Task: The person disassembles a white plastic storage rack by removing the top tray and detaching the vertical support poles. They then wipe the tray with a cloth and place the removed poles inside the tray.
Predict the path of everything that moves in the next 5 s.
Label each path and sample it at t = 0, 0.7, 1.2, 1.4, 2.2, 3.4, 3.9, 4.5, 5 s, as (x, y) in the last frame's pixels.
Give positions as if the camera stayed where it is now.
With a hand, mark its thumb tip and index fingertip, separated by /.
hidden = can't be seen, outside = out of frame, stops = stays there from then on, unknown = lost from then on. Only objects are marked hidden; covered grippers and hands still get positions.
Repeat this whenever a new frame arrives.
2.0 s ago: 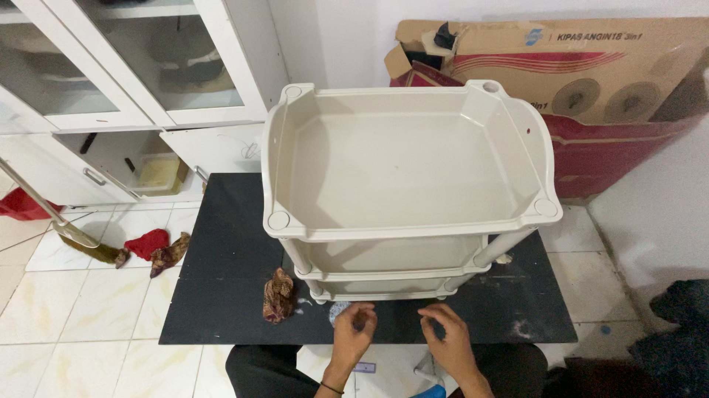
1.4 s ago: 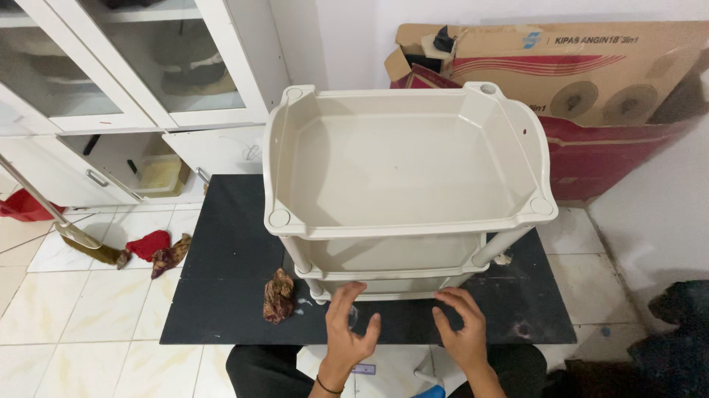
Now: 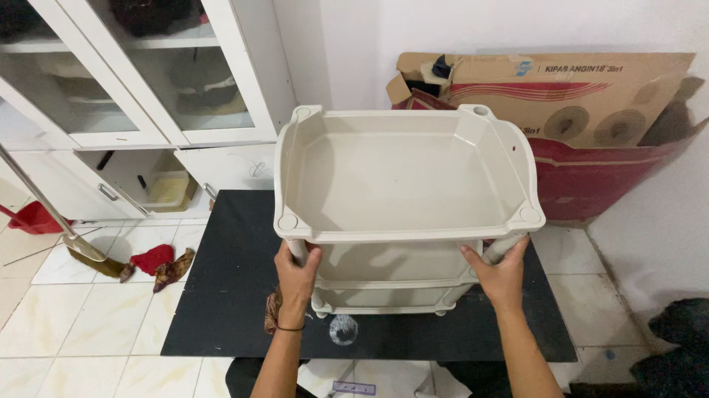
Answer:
white plastic three-tier storage rack: (403, 208) (395, 219) (393, 222) (395, 221) (393, 221) (412, 198) (423, 213) (421, 226) (442, 254)
left hand: (319, 247)/(311, 240) (309, 257)/(301, 259) (288, 267)/(260, 247) (290, 269)/(275, 239) (271, 250)/(282, 241) (281, 270)/(296, 251) (304, 308)/(336, 292) (301, 316)/(337, 302) (321, 333)/(351, 321)
right hand: (465, 249)/(508, 223) (478, 248)/(481, 249) (483, 255)/(479, 261) (530, 268)/(504, 240) (542, 251)/(515, 231) (575, 173)/(529, 165) (517, 88)/(494, 124) (364, 86)/(401, 127) (343, 145)/(374, 165)

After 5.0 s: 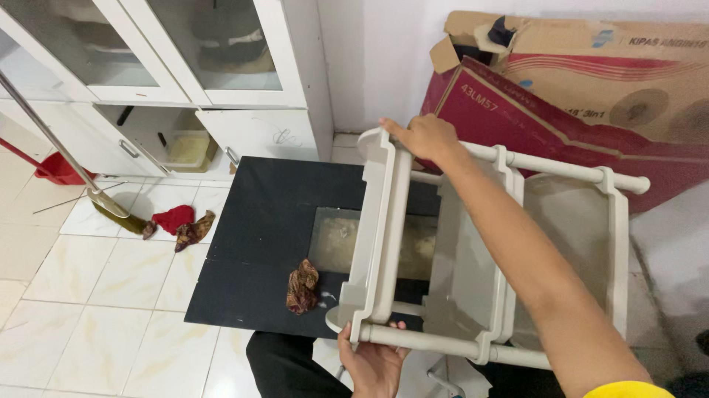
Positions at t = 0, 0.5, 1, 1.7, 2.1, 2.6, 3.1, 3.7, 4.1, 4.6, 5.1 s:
left hand: (346, 325)/(378, 314) (346, 309)/(382, 307) (329, 295)/(330, 322) (360, 291)/(361, 281) (359, 281)/(363, 301) (368, 283)/(371, 286) (368, 273)/(372, 281) (373, 281)/(377, 289) (378, 285)/(380, 295) (371, 279)/(374, 289) (373, 284)/(374, 297)
right hand: (384, 123)/(415, 147) (389, 210)/(395, 183) (381, 325)/(390, 297) (395, 317)/(397, 311) (399, 318)/(400, 310) (390, 330)/(395, 328) (396, 318)/(398, 312) (402, 323)/(400, 316) (408, 325)/(406, 317) (404, 319)/(405, 311) (399, 330)/(396, 319)

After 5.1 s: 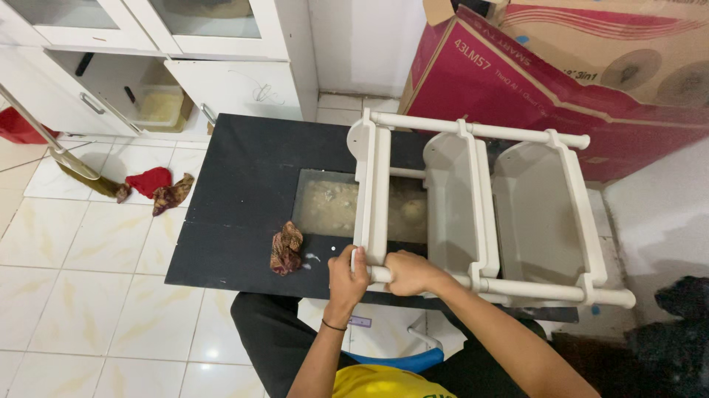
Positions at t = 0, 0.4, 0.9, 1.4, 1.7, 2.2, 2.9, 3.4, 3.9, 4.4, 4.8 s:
white plastic three-tier storage rack: (474, 210) (477, 207) (477, 207) (483, 204) (480, 207) (476, 204) (473, 201) (472, 200) (456, 201) (442, 159) (460, 142)
left hand: (362, 246)/(364, 258) (361, 236)/(360, 244) (366, 239)/(365, 250) (365, 226)/(364, 236) (364, 223)/(363, 233) (364, 234)/(363, 243) (315, 264)/(322, 267) (407, 275)/(413, 285) (405, 271)/(399, 276) (343, 197)/(342, 199) (334, 158)/(337, 159)
right hand: (389, 290)/(386, 280) (393, 276)/(393, 268) (396, 279)/(394, 274) (403, 270)/(400, 262) (402, 271)/(402, 264) (398, 272)/(397, 266) (426, 239)/(436, 222) (464, 226)/(495, 195) (456, 236)/(480, 202) (438, 233)/(484, 202) (419, 257)/(442, 236)

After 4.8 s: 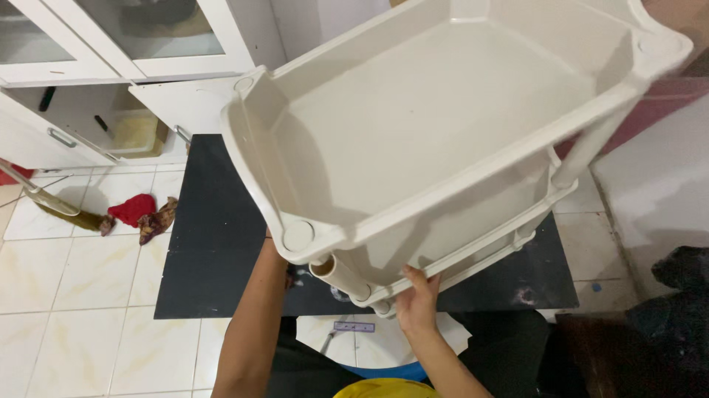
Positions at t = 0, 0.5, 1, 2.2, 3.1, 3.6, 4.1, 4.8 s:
white plastic three-tier storage rack: (438, 149) (488, 173) (456, 166) (479, 253) (480, 266) (481, 265) (475, 260) (472, 257)
left hand: (309, 175)/(313, 175) (343, 162)/(339, 161) (302, 155)/(298, 139) (380, 232)/(356, 198) (339, 187)/(345, 190) (333, 194)/(343, 194) (323, 193)/(339, 197) (320, 194)/(337, 199)
right hand: (405, 271)/(429, 244) (431, 289)/(424, 275) (401, 271)/(435, 256) (499, 284)/(510, 236) (381, 213)/(363, 184) (369, 205)/(361, 199) (369, 203)/(360, 191) (362, 195)/(362, 190)

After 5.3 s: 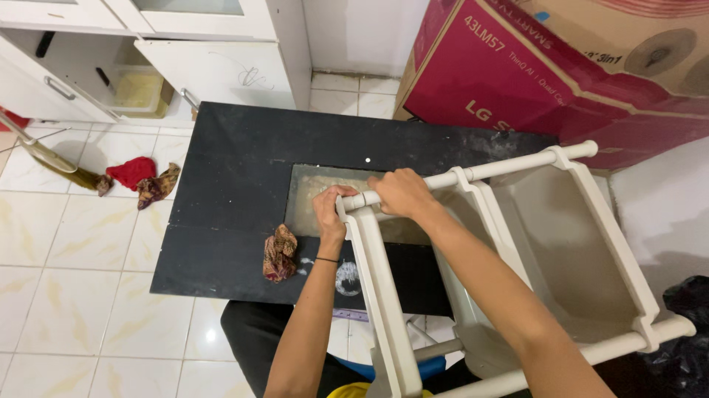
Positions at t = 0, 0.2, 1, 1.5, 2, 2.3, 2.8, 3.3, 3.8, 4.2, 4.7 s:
white plastic three-tier storage rack: (496, 274) (496, 274) (486, 269) (485, 260) (486, 240) (484, 230) (483, 225) (500, 263) (517, 248) (505, 209) (504, 202)
left hand: (332, 190)/(352, 196) (333, 190)/(352, 195) (364, 373)/(376, 341) (376, 396)/(387, 366) (389, 363)/(380, 327) (359, 313)/(359, 294) (352, 310)/(350, 305) (353, 299)/(344, 299) (362, 227)/(359, 210) (361, 266)/(367, 252) (367, 244)/(370, 265)
right hand: (386, 199)/(378, 188) (385, 199)/(376, 187) (664, 320)/(681, 311) (487, 348)/(498, 316) (440, 340)/(458, 302) (414, 332)/(432, 301) (432, 315)/(433, 300) (468, 267)/(464, 256) (459, 174)/(459, 165) (451, 135)/(462, 112) (449, 143)/(445, 101)

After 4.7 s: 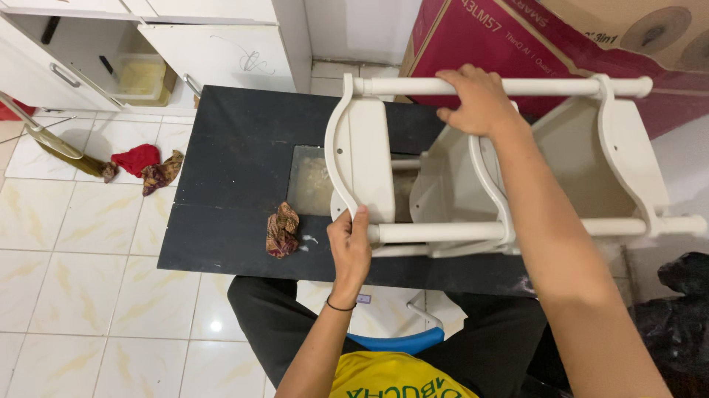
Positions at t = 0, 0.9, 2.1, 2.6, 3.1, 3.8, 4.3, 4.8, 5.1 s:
left hand: (362, 207)/(365, 230) (372, 225)/(376, 218) (363, 215)/(367, 226) (361, 213)/(364, 225) stops
right hand: (442, 116)/(438, 76) (391, 261)/(404, 242) (400, 242)/(407, 233) (399, 244)/(397, 236) (401, 239)/(394, 223) (402, 232)/(400, 224) (403, 236)/(401, 225) (403, 232)/(400, 220) (403, 231)/(403, 227)

